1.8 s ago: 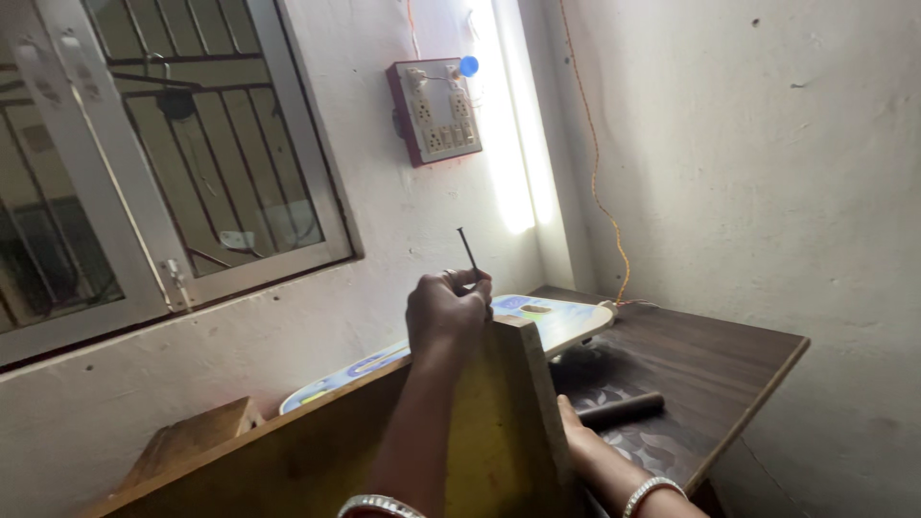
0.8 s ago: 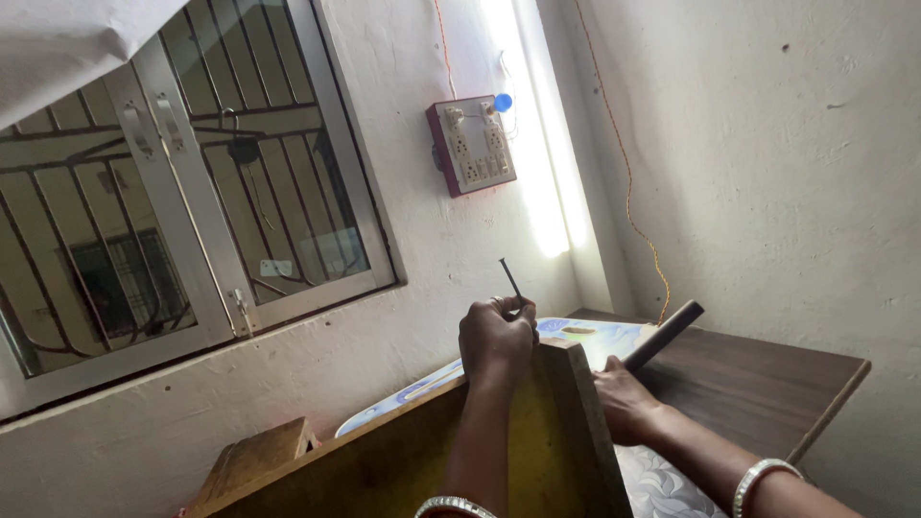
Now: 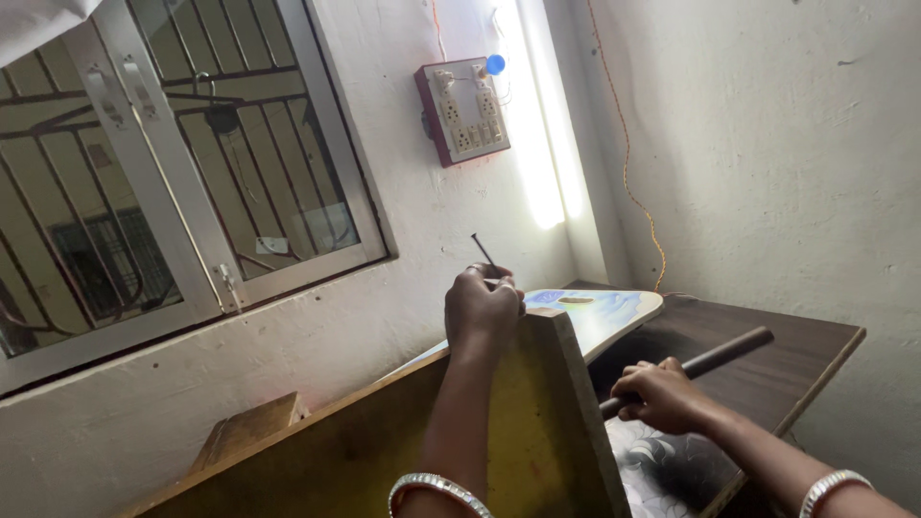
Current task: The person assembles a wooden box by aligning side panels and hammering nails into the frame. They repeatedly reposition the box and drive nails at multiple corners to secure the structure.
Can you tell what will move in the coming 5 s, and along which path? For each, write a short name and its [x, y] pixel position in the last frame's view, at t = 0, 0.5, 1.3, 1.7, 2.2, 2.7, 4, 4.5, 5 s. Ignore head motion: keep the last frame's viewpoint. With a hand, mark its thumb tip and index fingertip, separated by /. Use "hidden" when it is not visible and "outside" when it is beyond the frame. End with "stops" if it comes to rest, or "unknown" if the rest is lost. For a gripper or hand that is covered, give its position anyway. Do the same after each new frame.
claw hammer with long dark handle: [655, 386] [659, 406] [675, 420] [665, 420] [660, 398] [755, 395] [721, 236] [704, 218] [714, 218]
long dark nail: [489, 260] [469, 264] [475, 266] [475, 266] [470, 265] [473, 266] [512, 261] [500, 257] [504, 253]
left hand: [505, 281]/[507, 277] [486, 276]/[490, 279] [490, 279]/[497, 281] [491, 279]/[498, 281] [489, 280]/[494, 280] [491, 279]/[495, 281] [522, 284]/[525, 279] [512, 281]/[508, 277] [516, 275]/[512, 273]
right hand: [616, 416]/[612, 407] [621, 431]/[618, 416] [598, 448]/[592, 427] [551, 434]/[549, 434] [570, 428]/[567, 415] [617, 381]/[616, 381] [548, 184]/[549, 183] [532, 179]/[546, 179] [524, 166]/[543, 177]

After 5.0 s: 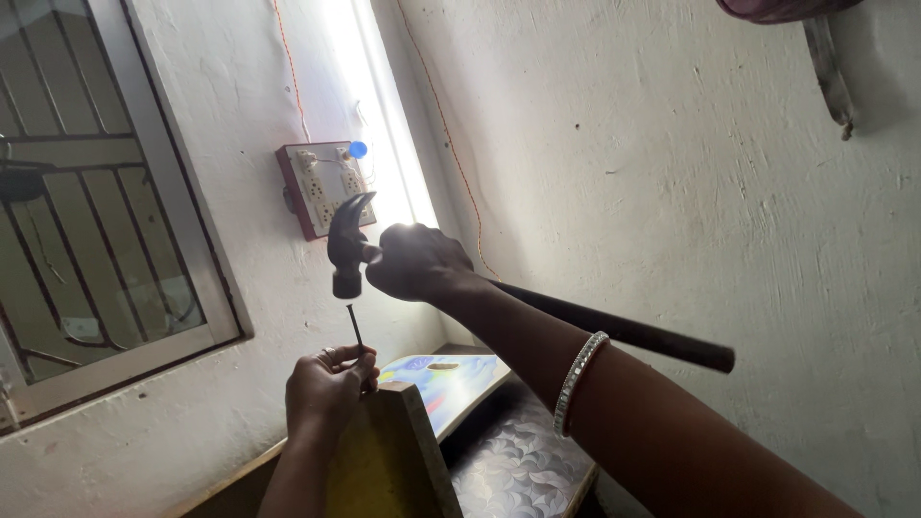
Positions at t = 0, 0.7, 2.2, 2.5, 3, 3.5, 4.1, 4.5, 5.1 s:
claw hammer with long dark handle: [525, 299] [526, 296] [534, 309] [536, 288] [537, 296] [546, 313] [575, 301] [569, 295] [570, 311]
right hand: [369, 258]/[389, 266] [368, 265]/[390, 272] [367, 253]/[393, 268] [359, 256]/[391, 270] [361, 254]/[392, 271] [366, 252]/[400, 277] [365, 254]/[414, 273] [356, 256]/[412, 274] [391, 254]/[418, 272]

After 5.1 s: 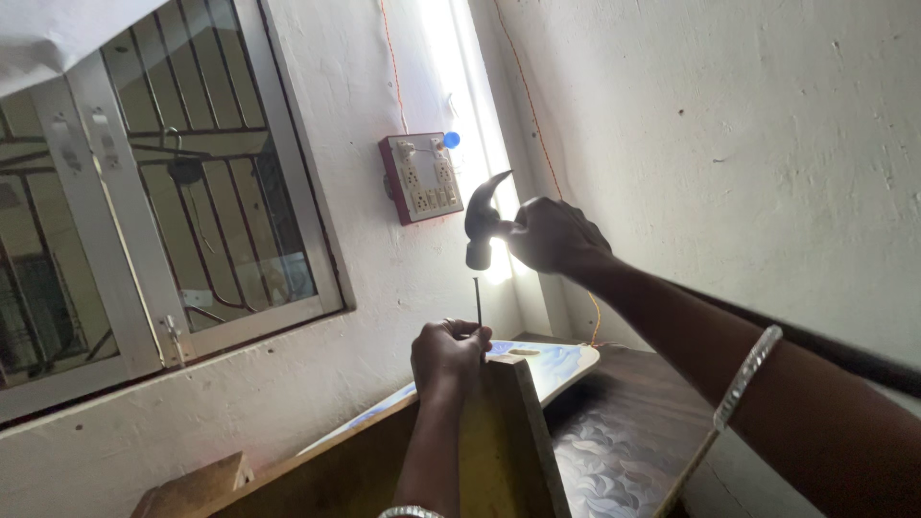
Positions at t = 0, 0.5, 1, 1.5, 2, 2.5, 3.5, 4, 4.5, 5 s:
claw hammer with long dark handle: [691, 298] [658, 380] [665, 455] [675, 492] [674, 510] [666, 510] [664, 510] [678, 511] stops
long dark nail: [479, 312] [471, 310] [472, 312] [480, 312] [501, 316] [525, 318] [532, 322] [530, 323] [502, 318] hidden
left hand: [485, 332]/[482, 334] [479, 333]/[475, 336] [482, 333]/[477, 337] [484, 333]/[477, 336] [488, 334]/[480, 340] [490, 334]/[482, 341] [484, 340]/[472, 345] [481, 342]/[464, 345] [469, 334]/[459, 339] [466, 339]/[463, 343]
right hand: [505, 230]/[528, 250] [531, 309]/[545, 315] [527, 399]/[534, 398] [543, 446]/[542, 437] [536, 460]/[544, 467] [523, 475]/[546, 484] [537, 451]/[521, 438] [501, 299]/[490, 291] [467, 314]/[459, 299] [474, 317]/[477, 298]

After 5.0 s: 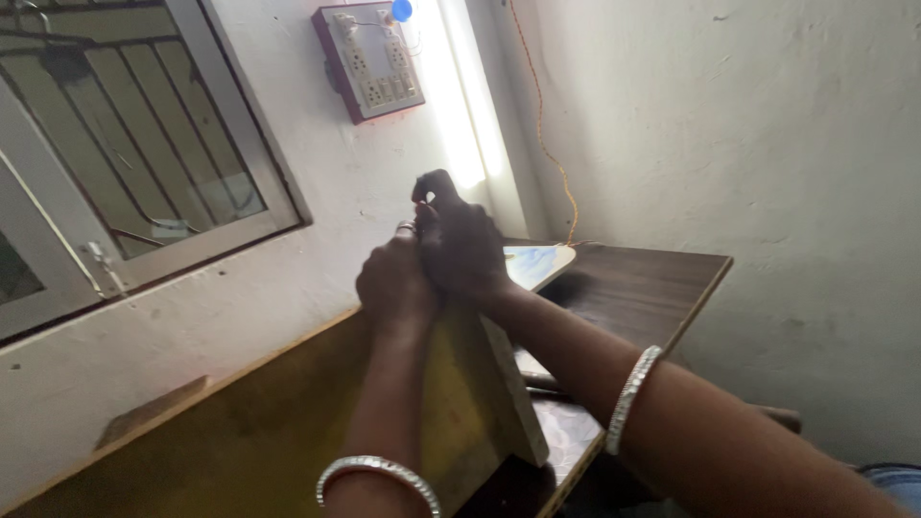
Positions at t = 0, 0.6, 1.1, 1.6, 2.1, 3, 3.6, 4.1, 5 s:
yellow wooden box frame with side panels: [288, 424] [300, 419] [313, 416] [315, 411] [319, 407] [241, 463] [253, 472] [296, 472] [319, 427]
left hand: [419, 237]/[417, 242] [433, 243]/[419, 241] [430, 262]/[426, 264] [446, 280]/[421, 258] [450, 283]/[426, 259] [453, 269]/[431, 245] [417, 319]/[417, 284] [282, 413]/[237, 324] [218, 467]/[203, 368]
right hand: [420, 211]/[423, 190] [492, 269]/[485, 271] [517, 320]/[517, 320] [540, 333]/[532, 336] [556, 349]/[539, 339] [496, 217]/[487, 214] [371, 254]/[393, 264] [365, 272]/[390, 273] [403, 353]/[417, 272]

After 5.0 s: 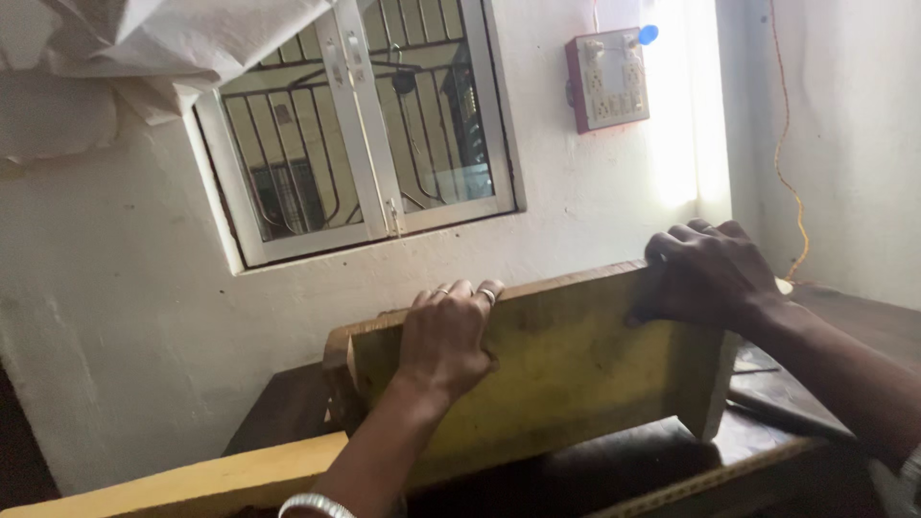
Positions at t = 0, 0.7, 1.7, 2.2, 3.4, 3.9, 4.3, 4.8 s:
yellow wooden box frame with side panels: [540, 367] [540, 314] [568, 363] [543, 407] [542, 421] [546, 412] [553, 427] [553, 427]
left hand: [486, 355]/[492, 290] [463, 325]/[492, 274] [503, 385]/[513, 353] [538, 442]/[539, 425] [550, 488]/[541, 445] [554, 465]/[545, 421] [599, 507]/[548, 415] [588, 503]/[555, 406]
right hand: [625, 327]/[651, 266] [632, 270]/[674, 241] [646, 367]/[688, 324] [684, 409]/[698, 378] [715, 440]/[695, 405] [682, 456]/[650, 387] [590, 488]/[576, 406] [600, 472]/[577, 401]

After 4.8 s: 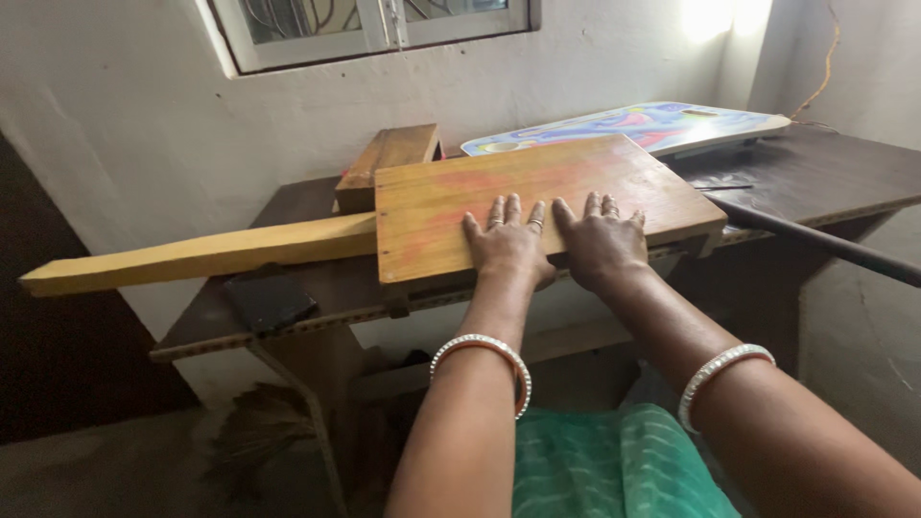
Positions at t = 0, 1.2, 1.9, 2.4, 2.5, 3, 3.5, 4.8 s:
left hand: [552, 272]/[538, 199] [556, 263]/[540, 194] [535, 255]/[538, 192] stops
right hand: [567, 254]/[559, 198] [579, 247]/[556, 196] [575, 238]/[558, 194] stops

